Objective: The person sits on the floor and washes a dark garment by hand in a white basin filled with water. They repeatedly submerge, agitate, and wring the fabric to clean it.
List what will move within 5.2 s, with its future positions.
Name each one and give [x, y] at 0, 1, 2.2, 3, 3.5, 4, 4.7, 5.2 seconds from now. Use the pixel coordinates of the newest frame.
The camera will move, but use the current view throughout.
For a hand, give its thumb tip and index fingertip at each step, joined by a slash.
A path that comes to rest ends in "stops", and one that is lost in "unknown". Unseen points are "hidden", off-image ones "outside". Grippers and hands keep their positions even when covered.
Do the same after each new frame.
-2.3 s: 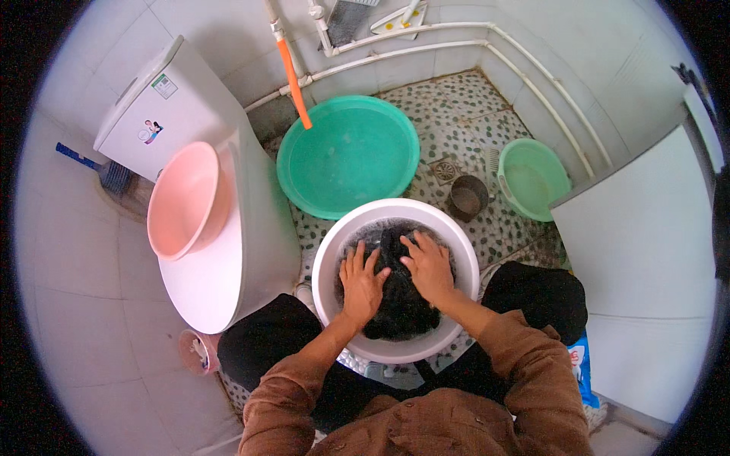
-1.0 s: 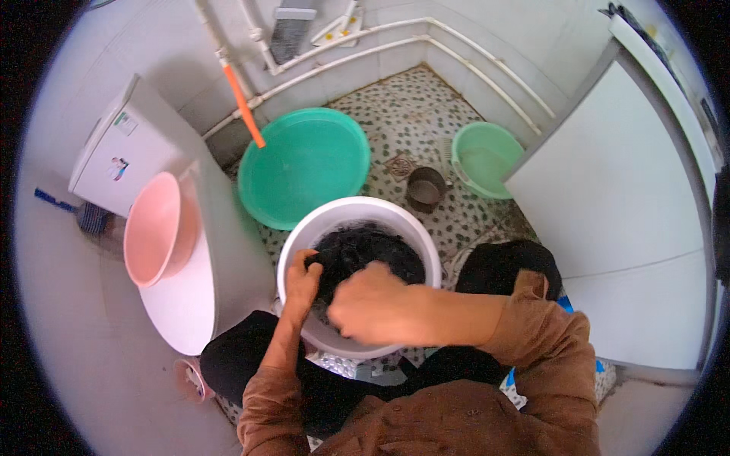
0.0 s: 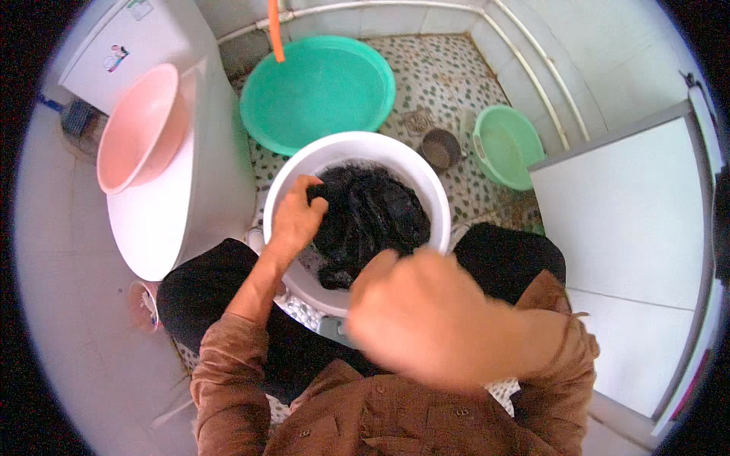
left hand: [316, 199]/[313, 181] [368, 190]/[368, 187] [340, 178]/[353, 169] [337, 178]/[353, 170] [345, 187]/[360, 178] [354, 189]/[372, 185] [347, 184]/[360, 180] [383, 203]/[391, 192]
right hand: [380, 306]/[386, 291] [403, 168]/[397, 171] [355, 173]/[350, 154] [348, 197]/[338, 174] [356, 185]/[348, 165] [362, 183]/[350, 168] [369, 169]/[357, 158] [376, 90]/[329, 91]

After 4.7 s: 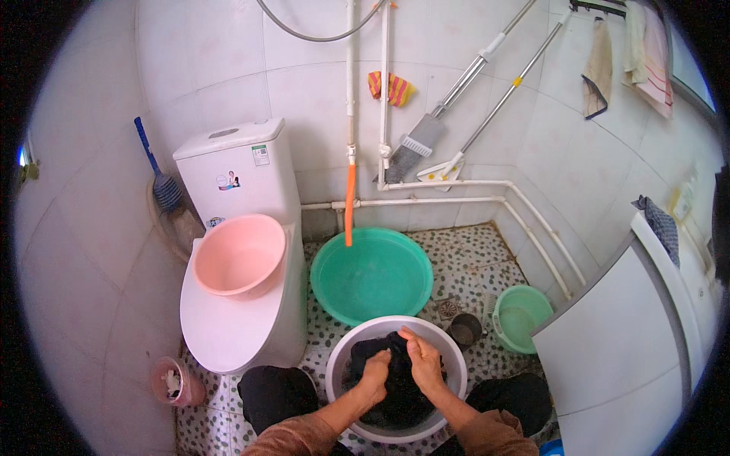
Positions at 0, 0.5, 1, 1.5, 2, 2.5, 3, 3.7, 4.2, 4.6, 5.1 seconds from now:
left hand: [389, 351]/[399, 349] [415, 365]/[421, 359] [404, 356]/[410, 353] [402, 351]/[410, 350] [401, 354]/[408, 353] [396, 351]/[402, 351] [383, 337]/[392, 335] [387, 335]/[402, 340] [379, 337]/[396, 338] [388, 350]/[402, 347] [385, 347]/[398, 345]
right hand: [409, 340]/[401, 333] [420, 291]/[392, 288] [421, 291]/[387, 296] [415, 286]/[382, 302] [414, 282]/[387, 294] [401, 285]/[375, 301] [395, 319]/[387, 316] [398, 334]/[406, 332] [395, 345]/[392, 333] stops

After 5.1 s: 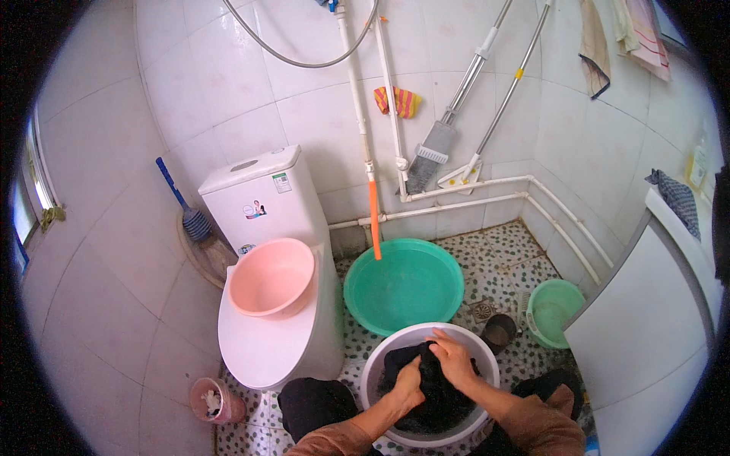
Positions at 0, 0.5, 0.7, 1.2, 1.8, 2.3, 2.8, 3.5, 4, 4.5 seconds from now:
left hand: [418, 354]/[431, 351] [411, 354]/[425, 349] [416, 349]/[428, 347] [415, 352]/[428, 349] [406, 346]/[417, 345] [413, 351]/[427, 348] [417, 355]/[431, 353] [401, 349]/[413, 350] [394, 352]/[412, 350] [399, 349]/[418, 348]
right hand: [429, 352]/[427, 341] [416, 360]/[412, 352] [430, 348]/[427, 340] [423, 352]/[423, 336] [419, 367]/[413, 351] [426, 349]/[424, 339] [428, 349]/[426, 340] [407, 380]/[402, 364] [410, 378]/[407, 362] [416, 366]/[413, 353]

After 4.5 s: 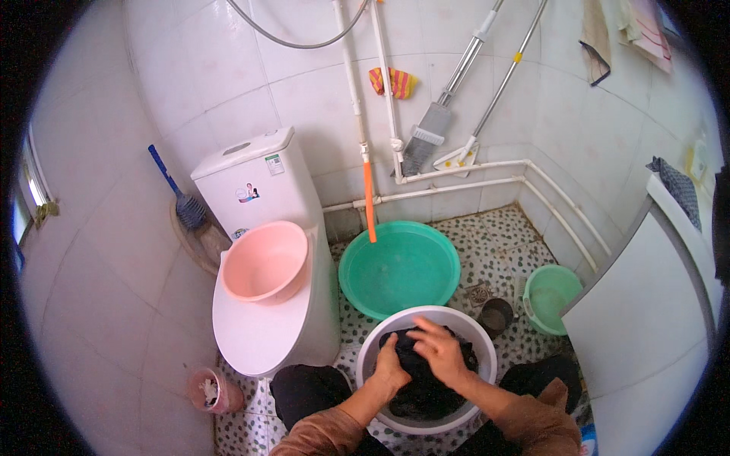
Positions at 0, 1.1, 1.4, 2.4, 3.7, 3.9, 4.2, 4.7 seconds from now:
left hand: [395, 333]/[414, 332] [409, 339]/[423, 335] [397, 338]/[410, 335] [393, 335]/[404, 337] [409, 343]/[424, 339] [409, 340]/[424, 338] [401, 339]/[416, 338] [398, 336]/[410, 337]
right hand: [412, 351]/[409, 337] [424, 332]/[421, 325] [401, 363]/[395, 350] [399, 370]/[394, 357] [413, 345]/[412, 337] [423, 335]/[423, 328] [406, 359]/[405, 349] [404, 362]/[403, 351]

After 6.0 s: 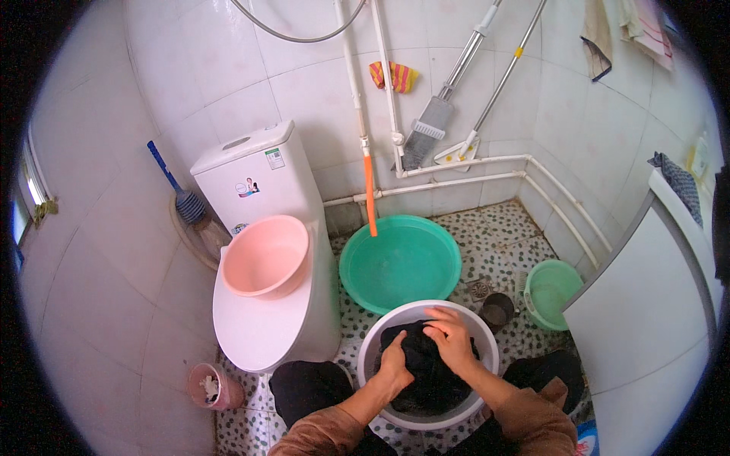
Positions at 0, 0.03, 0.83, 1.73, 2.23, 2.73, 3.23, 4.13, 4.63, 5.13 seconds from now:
left hand: [405, 332]/[420, 331] [402, 331]/[417, 330] [411, 338]/[424, 336] [399, 338]/[412, 337] [401, 334]/[415, 334] [413, 324]/[415, 321] [412, 334]/[416, 326] [401, 329]/[416, 325] [408, 334]/[419, 332] [397, 319]/[411, 318]
right hand: [423, 335]/[423, 327] [420, 338]/[421, 331] [420, 339]/[420, 333] [405, 364]/[406, 360] [400, 370]/[404, 366] [413, 348]/[424, 324] [410, 358]/[419, 345] [435, 329]/[428, 320] [444, 316]/[441, 306] [419, 345]/[432, 328]

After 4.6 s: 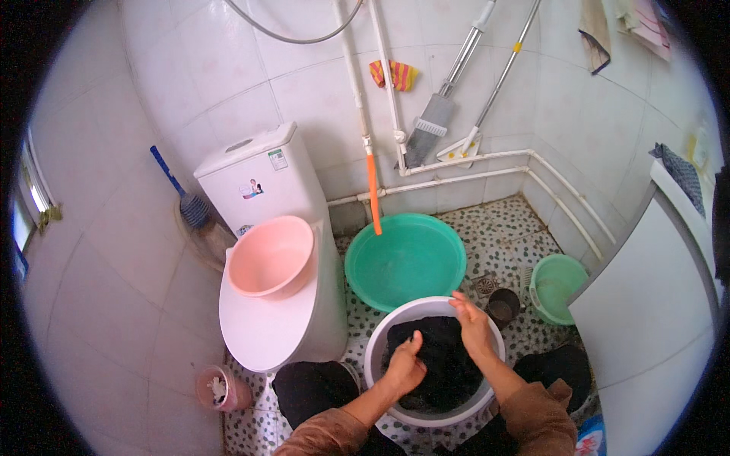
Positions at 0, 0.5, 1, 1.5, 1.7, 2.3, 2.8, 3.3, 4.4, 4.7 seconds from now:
left hand: [416, 331]/[428, 328] [406, 316]/[420, 315] [417, 330]/[438, 329] [411, 330]/[431, 326] [412, 330]/[429, 326] [417, 334]/[424, 332] [425, 331]/[429, 328] [415, 328]/[424, 324] [411, 316]/[416, 310] [421, 327]/[427, 324]
right hand: [453, 312]/[449, 302] [428, 341]/[441, 324] [417, 357]/[425, 345] [421, 360]/[419, 338] [425, 354]/[420, 336] [428, 342]/[434, 322] [442, 319]/[441, 312] [452, 316]/[447, 314] [440, 337]/[441, 316] [440, 325]/[437, 311]

